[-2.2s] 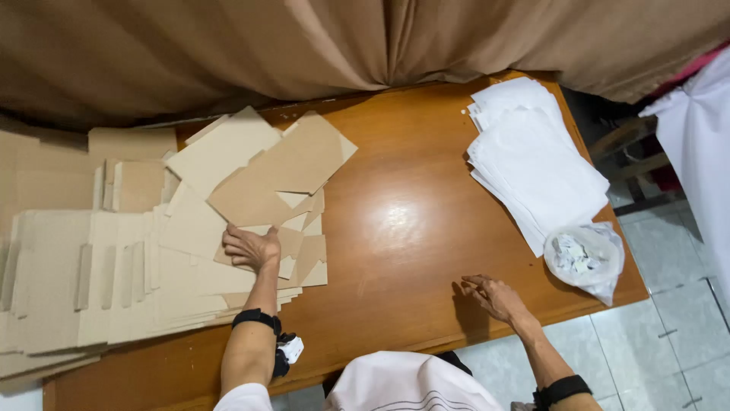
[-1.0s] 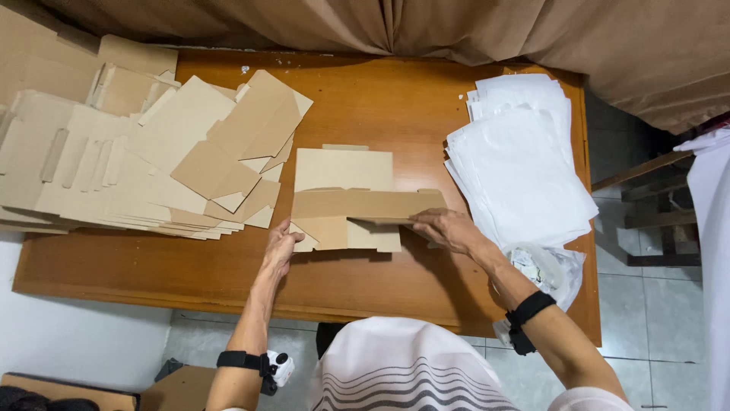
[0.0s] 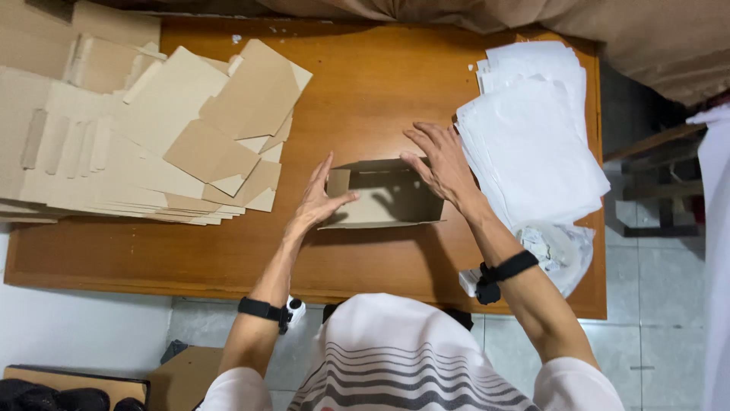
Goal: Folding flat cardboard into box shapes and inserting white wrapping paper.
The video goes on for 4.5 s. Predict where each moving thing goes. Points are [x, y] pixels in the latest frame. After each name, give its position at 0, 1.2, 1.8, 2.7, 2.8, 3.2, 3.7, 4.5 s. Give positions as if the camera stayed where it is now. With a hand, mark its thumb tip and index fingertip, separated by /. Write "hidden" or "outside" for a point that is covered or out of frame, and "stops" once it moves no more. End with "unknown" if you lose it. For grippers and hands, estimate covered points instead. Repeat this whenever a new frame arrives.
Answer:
left hand: [358, 199]/[330, 153] [351, 203]/[344, 185] [354, 194]/[345, 166] [350, 192]/[332, 162] [348, 191]/[331, 167] [387, 231]/[382, 195] [352, 199]/[338, 180] [353, 195]/[324, 166]
right hand: [404, 159]/[407, 133] [410, 228]/[409, 203] [437, 206]/[432, 189] [420, 210]/[417, 193] [426, 205]/[420, 189] [430, 203]/[424, 191] [438, 189]/[442, 172] [422, 183]/[433, 163]

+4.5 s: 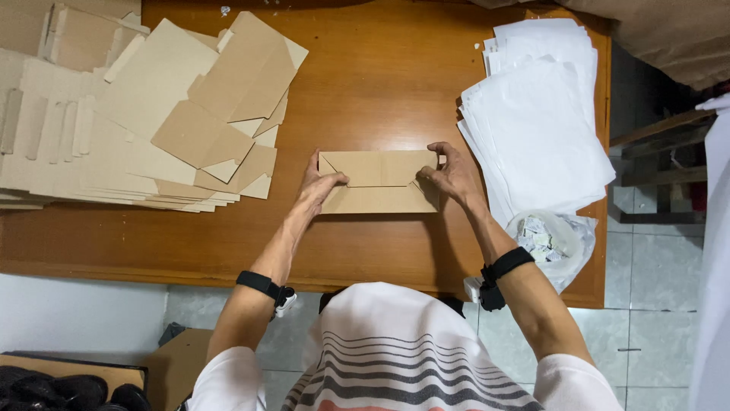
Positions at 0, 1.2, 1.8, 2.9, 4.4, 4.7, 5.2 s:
brown cardboard box: [379, 182] [385, 141] [381, 180] [378, 176] [406, 167] [399, 163] [393, 163]
white wrapping paper sheet: [537, 137] [537, 137] [537, 137] [537, 137] [559, 142] [552, 137] [543, 140]
left hand: [347, 181]/[318, 150] [297, 145]/[308, 148] [317, 166]/[315, 155] [308, 173]/[314, 161] [358, 183]/[345, 152] [376, 215]/[371, 195] [361, 214]/[372, 202]
right hand: [420, 170]/[433, 148] [487, 140]/[461, 155] [408, 218]/[421, 162] [399, 168]/[404, 148] [508, 195]/[538, 172] [508, 198]/[516, 194] [514, 193]/[519, 190]

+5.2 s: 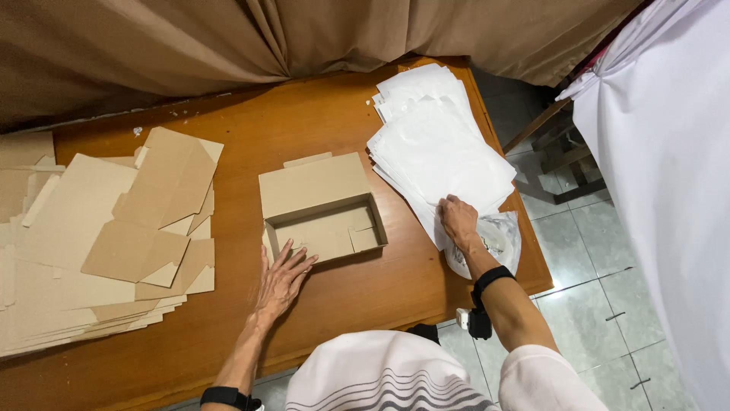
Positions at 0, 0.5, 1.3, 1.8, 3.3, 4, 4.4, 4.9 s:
white wrapping paper sheet: [441, 160] [383, 145] [339, 207] [335, 215] [337, 232] [343, 233] [331, 231] [331, 231]
left hand: [308, 272]/[316, 258] [315, 263]/[315, 260] [307, 216]/[282, 192] [294, 206]/[276, 195] [296, 226]/[291, 223] [313, 235]/[315, 223] [332, 255]/[334, 251] [348, 266]/[345, 248]
right hand: [441, 208]/[444, 204] [367, 198]/[376, 193] [307, 261]/[315, 254] [345, 213]/[347, 196] [372, 205]/[371, 199] [362, 229]/[352, 226] [433, 219]/[429, 214] [465, 244]/[469, 226]

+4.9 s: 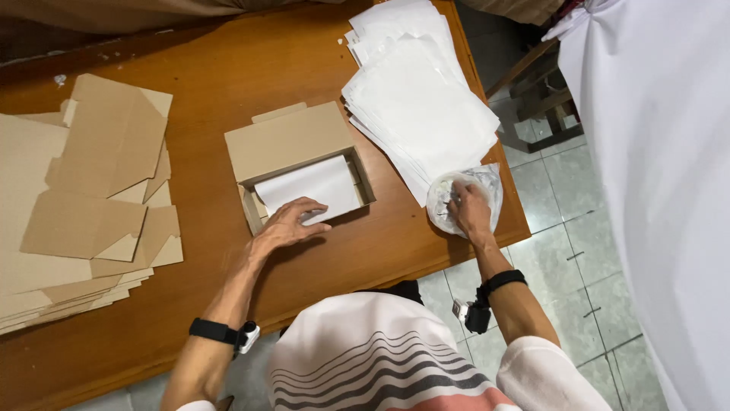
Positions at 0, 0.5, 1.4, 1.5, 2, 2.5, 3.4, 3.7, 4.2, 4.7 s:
brown cardboard box: [301, 171] [304, 173] [298, 173] [297, 174] [300, 173] [303, 173] [309, 190] stops
small white sachet: hidden [458, 192] [300, 193] [300, 193] [300, 193] [300, 193] hidden hidden hidden hidden
left hand: [329, 231]/[326, 211] [325, 226]/[325, 216] [236, 213]/[237, 199] [243, 215]/[244, 200] [267, 237]/[253, 211] [268, 231]/[255, 205] [272, 233]/[252, 202] [296, 236]/[287, 206] [295, 228]/[292, 207] [295, 234]/[303, 219]
right hand: [451, 204]/[456, 184] [455, 188]/[461, 182] [369, 168]/[365, 158] [364, 178]/[358, 167] [377, 196]/[362, 181] [369, 184]/[370, 169] [359, 172]/[356, 171] [342, 223]/[334, 196] [342, 221]/[335, 198] [346, 227]/[334, 205]

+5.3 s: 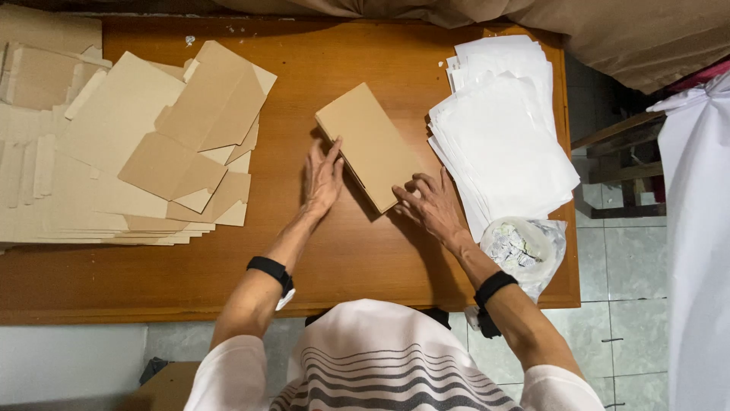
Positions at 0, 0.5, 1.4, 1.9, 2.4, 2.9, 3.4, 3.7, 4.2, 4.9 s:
brown cardboard box: [371, 148] [391, 64] [422, 32] stops
brown cardboard box: [171, 123] [171, 123] [236, 145] [327, 203] [334, 194] [362, 199] [360, 199] [363, 199] [361, 198] [372, 195]
flat cardboard box blank: hidden hidden [202, 172] [254, 184] [255, 202] stops
left hand: [341, 162]/[340, 142] [364, 148]/[357, 126] [279, 182]/[251, 165] [306, 240]/[306, 233] [265, 186]/[278, 202] [254, 158]/[280, 172] [270, 175]/[287, 189] [268, 173]/[287, 191] [264, 169]/[280, 191] [305, 201]/[311, 196]
right hand: [398, 210]/[393, 190] [412, 134]/[394, 108] [416, 131]/[413, 112] [378, 247]/[366, 203] [379, 230]/[379, 170] [416, 172]/[410, 157] [398, 172]/[398, 141] [378, 251]/[368, 228] [392, 228]/[373, 202] [398, 214]/[383, 173]

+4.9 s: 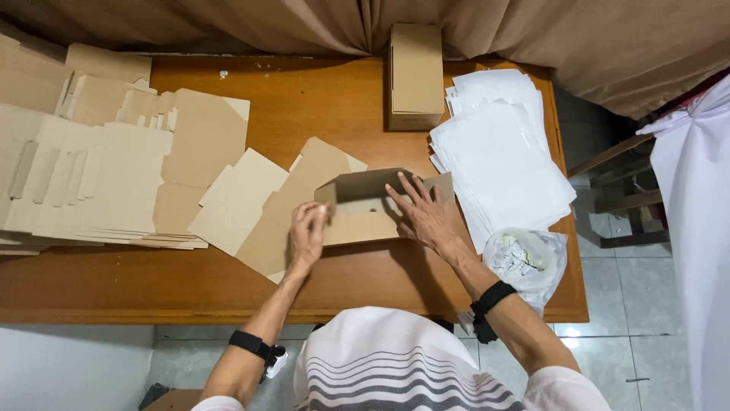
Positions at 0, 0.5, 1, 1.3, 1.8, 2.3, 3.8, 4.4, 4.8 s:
brown cardboard box: [379, 208] [381, 211] [377, 212] [376, 211] [373, 211] [374, 214] [376, 223] [378, 223] [379, 231]
left hand: [320, 210]/[326, 208] [339, 218]/[339, 193] [347, 222]/[341, 192] [347, 223]/[340, 191] [347, 219]/[336, 191] [345, 221]/[322, 187] [349, 218]/[324, 189] [306, 192]/[321, 193] [314, 203]/[315, 212]
right hand: [403, 227]/[388, 188] [432, 223]/[441, 198] [414, 233]/[402, 216] [406, 205]/[435, 177] [398, 213]/[429, 181] [400, 214]/[429, 183] [404, 210]/[419, 190] [450, 182]/[440, 189] [440, 200]/[436, 219]

